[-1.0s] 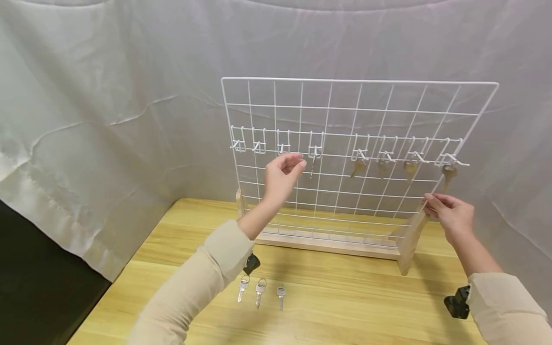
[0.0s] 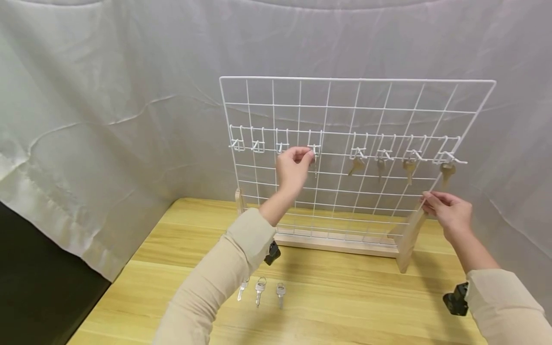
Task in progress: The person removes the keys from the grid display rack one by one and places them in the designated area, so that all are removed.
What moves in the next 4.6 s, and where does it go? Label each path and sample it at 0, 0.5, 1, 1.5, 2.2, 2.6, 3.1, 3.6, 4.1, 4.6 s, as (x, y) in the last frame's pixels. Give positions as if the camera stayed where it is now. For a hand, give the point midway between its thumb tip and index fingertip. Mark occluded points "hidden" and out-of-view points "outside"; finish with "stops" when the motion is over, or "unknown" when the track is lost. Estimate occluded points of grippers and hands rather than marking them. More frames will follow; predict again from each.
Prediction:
silver key with ring: (314, 162) (313, 162) (318, 163) (315, 182) (313, 226) (310, 249) (307, 278) (304, 297) stops
left hand: (314, 152) (314, 153) (316, 155) (314, 172) (312, 216) (309, 237) (307, 265) (305, 284) (301, 285) (299, 285)

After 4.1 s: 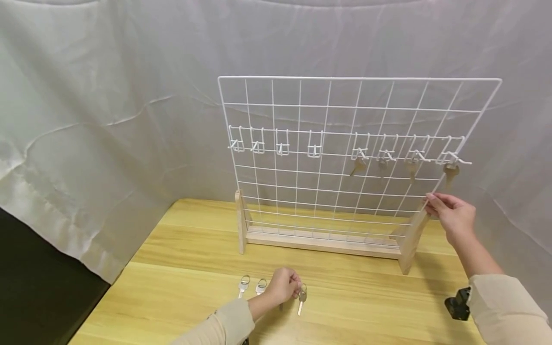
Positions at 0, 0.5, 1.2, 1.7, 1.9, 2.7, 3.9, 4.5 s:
left hand: (302, 287) (300, 287) (299, 287) (284, 245) (265, 222) (236, 168) (241, 163) (241, 164)
right hand: (431, 194) (431, 194) (430, 194) (431, 195) (431, 194) (431, 194) (421, 213) (381, 184)

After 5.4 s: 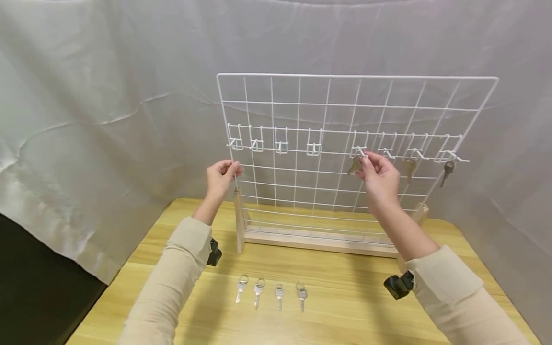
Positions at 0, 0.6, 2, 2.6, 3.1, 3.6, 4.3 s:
small silver key with ring: (355, 165) (351, 164) (364, 180) (343, 237) (331, 270) (326, 287) (323, 295)
right hand: (361, 156) (362, 157) (373, 167) (347, 225) (336, 260) (331, 276) (325, 286)

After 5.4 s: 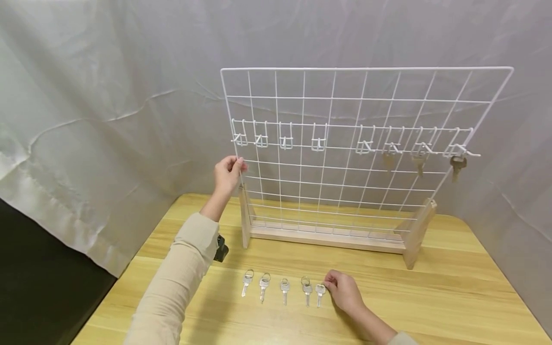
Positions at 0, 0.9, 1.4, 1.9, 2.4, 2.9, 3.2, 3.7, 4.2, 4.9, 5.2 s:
silver key with ring: (388, 160) (388, 160) (388, 160) (388, 160) (388, 160) (388, 160) (387, 162) (387, 162) (388, 165) (392, 170) (396, 172)
right hand: (326, 284) (321, 309) (327, 310) (340, 268) (394, 181) (398, 156) (396, 156) (394, 157) (396, 158) (404, 164) (410, 165)

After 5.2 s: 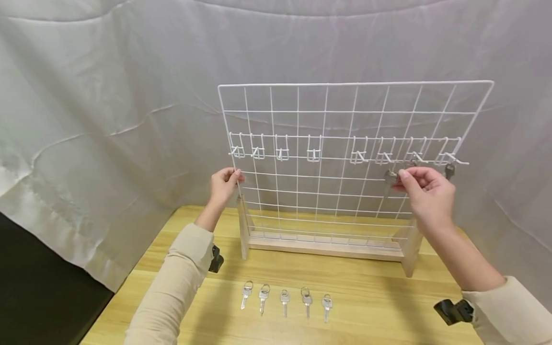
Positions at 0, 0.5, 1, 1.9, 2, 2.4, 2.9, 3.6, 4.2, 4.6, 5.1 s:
silver key with ring: (390, 179) (387, 203) (360, 254) (348, 306) (347, 307) stops
right hand: (403, 173) (395, 199) (368, 249) (354, 298) (354, 300) (350, 302) (351, 302) (351, 300) (363, 267) (398, 209) (423, 165)

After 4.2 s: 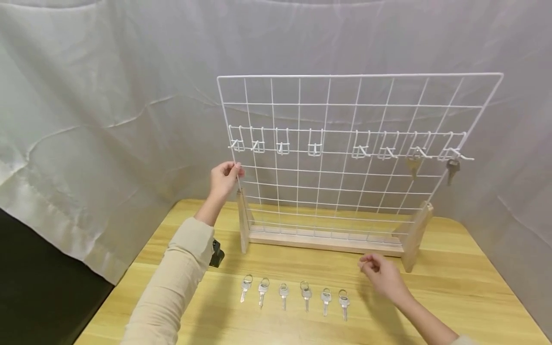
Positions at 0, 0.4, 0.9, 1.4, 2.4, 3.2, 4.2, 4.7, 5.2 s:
silver key with ring: (414, 166) (414, 166) (414, 166) (415, 166) (418, 169) (424, 175) (412, 198) (388, 237) (386, 277)
right hand: (363, 263) (400, 205) (426, 161) (425, 155) (426, 165) (434, 166) (424, 191) (400, 229) (390, 267)

